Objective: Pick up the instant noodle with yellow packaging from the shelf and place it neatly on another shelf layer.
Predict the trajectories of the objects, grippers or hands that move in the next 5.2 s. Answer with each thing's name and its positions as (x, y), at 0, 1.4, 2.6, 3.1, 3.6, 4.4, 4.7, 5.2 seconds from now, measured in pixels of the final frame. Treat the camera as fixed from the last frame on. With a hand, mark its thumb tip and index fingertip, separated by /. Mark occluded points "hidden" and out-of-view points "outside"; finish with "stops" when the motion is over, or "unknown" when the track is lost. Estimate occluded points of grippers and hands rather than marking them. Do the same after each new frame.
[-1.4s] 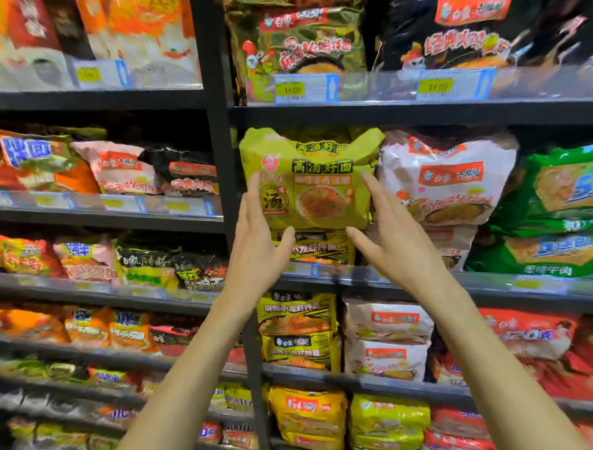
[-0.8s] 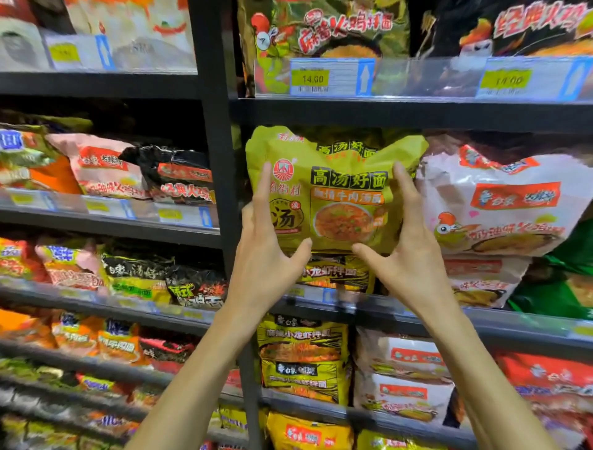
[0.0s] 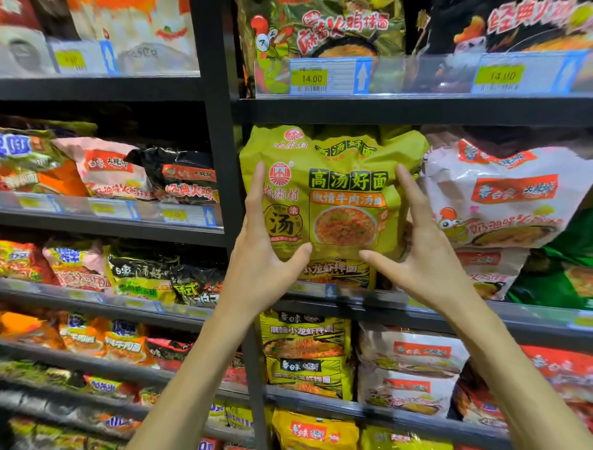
yellow instant noodle multipack: (331, 193) (328, 210) (339, 318) hidden hidden hidden hidden hidden
left hand: (311, 244)/(266, 162) (298, 275)/(250, 191) (282, 392)/(215, 256) unknown
right hand: (362, 255)/(396, 169) (375, 278)/(400, 188) (401, 415)/(471, 253) unknown

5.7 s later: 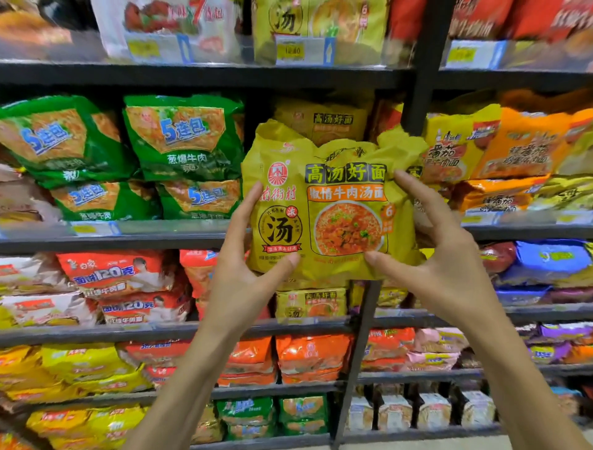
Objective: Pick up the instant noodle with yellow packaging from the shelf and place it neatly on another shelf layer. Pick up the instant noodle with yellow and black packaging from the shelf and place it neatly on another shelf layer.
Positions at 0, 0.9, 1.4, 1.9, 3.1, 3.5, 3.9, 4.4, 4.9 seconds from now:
yellow instant noodle multipack: (331, 206) (318, 138) stops
left hand: (297, 254)/(262, 184) (296, 171)/(270, 123) (296, 164)/(276, 122) (295, 165)/(278, 130) (287, 179)/(274, 132) (285, 185)/(276, 142) (285, 227)/(284, 198) (331, 258)/(326, 221) (538, 367)/(515, 300)
right hand: (367, 258)/(400, 172) (345, 170)/(364, 111) (343, 159)/(358, 109) (339, 161)/(355, 114) (341, 171)/(361, 114) (344, 184)/(362, 129) (364, 249)/(365, 209) (423, 291)/(421, 245) outside

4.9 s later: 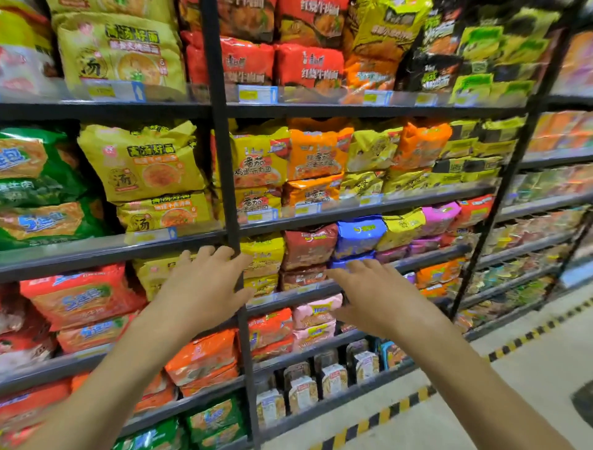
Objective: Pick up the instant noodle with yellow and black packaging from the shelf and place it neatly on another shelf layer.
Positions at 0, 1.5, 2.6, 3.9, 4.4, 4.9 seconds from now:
yellow and black instant noodle multipack: (387, 28) (387, 28) (388, 24) hidden hidden (362, 371)
left hand: (258, 283)/(255, 248) (374, 77)/(374, 35) (367, 45)/outside unknown
right hand: (331, 305)/(329, 265) (429, 95)/(427, 63) (389, 50)/(416, 4) unknown

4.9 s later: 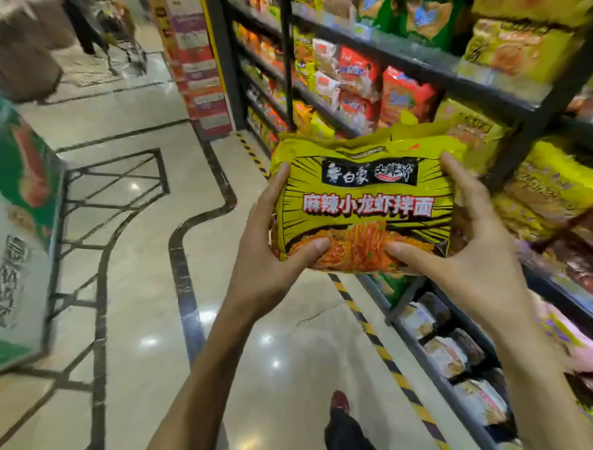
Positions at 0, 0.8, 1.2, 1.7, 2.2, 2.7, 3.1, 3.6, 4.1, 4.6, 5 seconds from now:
yellow and black instant noodle multipack: (365, 201) (295, 130) (241, 99) (222, 55) (242, 28) outside outside outside outside outside outside
left hand: (325, 239)/(281, 167) (278, 158)/(250, 121) (231, 124)/(207, 96) (213, 74)/(199, 50) (233, 43)/(228, 24) (248, 10)/outside outside outside outside outside outside
right hand: (389, 249)/(437, 157) (319, 154)/(330, 106) (264, 124)/(267, 80) (237, 76)/(243, 40) (252, 47)/(260, 16) (257, 3)/outside outside outside outside outside outside

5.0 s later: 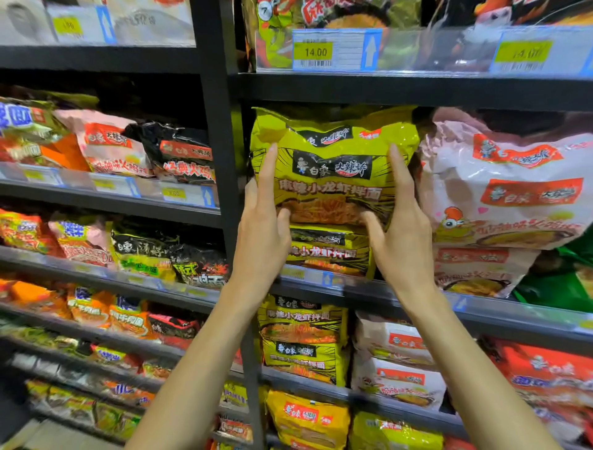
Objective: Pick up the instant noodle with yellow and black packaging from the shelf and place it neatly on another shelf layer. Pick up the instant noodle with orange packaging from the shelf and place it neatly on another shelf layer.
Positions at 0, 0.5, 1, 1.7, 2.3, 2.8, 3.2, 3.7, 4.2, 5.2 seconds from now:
left hand: (285, 207)/(269, 146) (285, 228)/(263, 167) (287, 261)/(286, 220) (527, 435)/(521, 357) unknown
right hand: (363, 211)/(397, 149) (364, 225)/(393, 158) (361, 287)/(370, 221) outside unknown

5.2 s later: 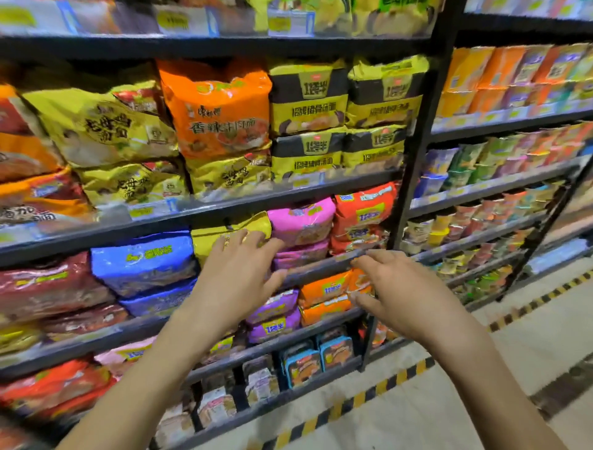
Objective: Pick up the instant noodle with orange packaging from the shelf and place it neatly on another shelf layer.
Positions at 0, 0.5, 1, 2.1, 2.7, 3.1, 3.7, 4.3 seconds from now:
orange instant noodle multipack: (219, 108) (219, 108) (219, 108) (229, 107) (226, 106) (236, 116) (224, 170) outside
left hand: (283, 273)/(277, 247) (245, 194)/(228, 174) (203, 144)/(174, 99) (208, 141)/(175, 102) (212, 151)/(165, 95) (218, 164)/(169, 102) (202, 231)/(124, 149) outside
right hand: (346, 288)/(350, 255) (320, 199)/(313, 179) (271, 143)/(266, 111) (250, 139)/(273, 81) (250, 150)/(268, 80) (265, 164)/(283, 88) (267, 225)/(284, 122) (72, 140)/outside

